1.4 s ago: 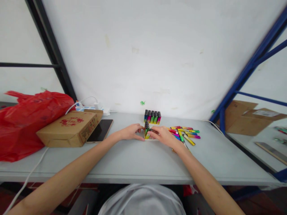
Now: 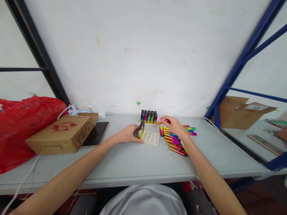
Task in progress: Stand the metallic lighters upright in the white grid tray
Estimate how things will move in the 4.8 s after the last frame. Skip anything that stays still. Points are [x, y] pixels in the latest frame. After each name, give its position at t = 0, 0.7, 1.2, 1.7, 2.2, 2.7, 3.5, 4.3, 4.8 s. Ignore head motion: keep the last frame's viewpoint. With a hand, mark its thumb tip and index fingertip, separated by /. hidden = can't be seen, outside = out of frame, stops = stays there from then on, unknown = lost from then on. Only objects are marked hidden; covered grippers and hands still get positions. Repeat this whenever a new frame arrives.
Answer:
red-gold metallic lighter: [163, 121] [158, 122] [158, 123] [150, 128] stops
gold metallic lighter: hidden hidden hidden hidden hidden hidden [166, 117] [158, 124] [154, 124]
right hand: [161, 120]/[160, 121] [153, 119]/[155, 127] [153, 121]/[156, 127] [149, 125]/[152, 130] [148, 126]/[151, 130] [151, 129]/[152, 129] [165, 118]/[166, 117] [153, 121]/[154, 123] [152, 121]/[156, 130]

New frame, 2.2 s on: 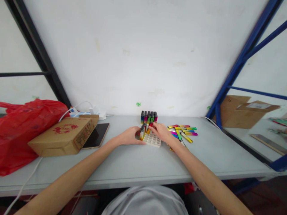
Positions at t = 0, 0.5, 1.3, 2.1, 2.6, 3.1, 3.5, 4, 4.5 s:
gold metallic lighter: hidden hidden [166, 118] [158, 125] [154, 125] [156, 125] [153, 129] [148, 131] [148, 131]
right hand: [148, 127]/[152, 131] [151, 129]/[153, 130] [165, 118]/[166, 117] [153, 122]/[154, 124] [152, 122]/[156, 130] [153, 123]/[157, 131] [150, 123]/[155, 130] [147, 130]/[152, 134] [148, 133]/[154, 136]

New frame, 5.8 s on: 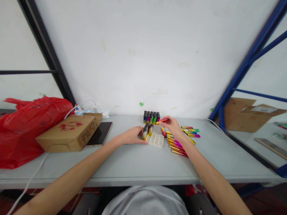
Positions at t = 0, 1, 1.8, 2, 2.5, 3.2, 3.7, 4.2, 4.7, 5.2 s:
red-gold metallic lighter: [162, 121] [161, 123] [160, 124] [157, 125] [150, 133] stops
green-gold metallic lighter: hidden hidden hidden hidden hidden hidden [178, 127] [168, 117] [163, 122] [162, 126]
right hand: [159, 122]/[160, 121] [156, 122]/[159, 129] [155, 123]/[158, 129] [154, 125]/[156, 129] [150, 130]/[152, 133] [176, 124]/[177, 124] [176, 129]/[175, 127] [169, 115]/[173, 119] [159, 119]/[161, 125] [157, 123]/[162, 131]

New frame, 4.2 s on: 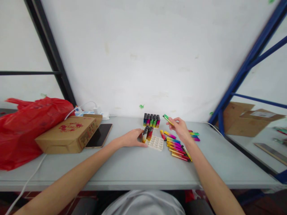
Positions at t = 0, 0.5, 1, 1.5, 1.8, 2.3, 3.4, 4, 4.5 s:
green-gold metallic lighter: [169, 120] [163, 125] [162, 128] [161, 128] [159, 128] [150, 136] stops
purple-gold metallic lighter: hidden hidden hidden hidden hidden hidden [173, 133] [171, 125] [165, 131]
right hand: [169, 118]/[173, 122] [160, 122]/[161, 128] [157, 126]/[162, 134] [155, 126]/[158, 131] [154, 127]/[156, 131] [149, 134]/[152, 135] [169, 132]/[171, 132] [169, 124]/[170, 125] [162, 122]/[162, 126]

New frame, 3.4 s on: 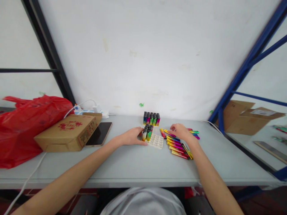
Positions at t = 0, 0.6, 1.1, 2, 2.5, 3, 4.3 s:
purple-gold metallic lighter: [173, 131] [170, 123] [164, 129] [161, 124] [151, 136] [149, 137] [148, 137]
right hand: [168, 130]/[171, 130] [168, 122]/[170, 123] [161, 120]/[161, 125] [156, 123]/[158, 128] [149, 133]/[150, 133] [147, 137]/[151, 135] [178, 129]/[175, 129]

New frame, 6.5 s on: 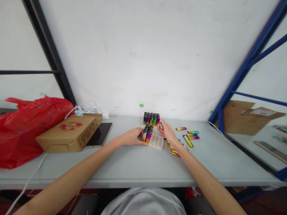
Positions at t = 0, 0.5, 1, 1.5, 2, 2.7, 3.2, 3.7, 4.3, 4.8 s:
gold metallic lighter: [161, 125] [157, 129] [155, 131] stops
red-gold metallic lighter: [163, 134] [163, 134] [163, 134] [163, 134] [161, 132] [161, 123] [163, 124] [162, 126] [160, 127] [154, 133]
right hand: [161, 119]/[158, 130] [157, 126]/[157, 125] [155, 129]/[155, 127] [163, 123]/[161, 124] [161, 131]/[159, 128] [162, 119]/[161, 123] [158, 121]/[162, 129] unknown

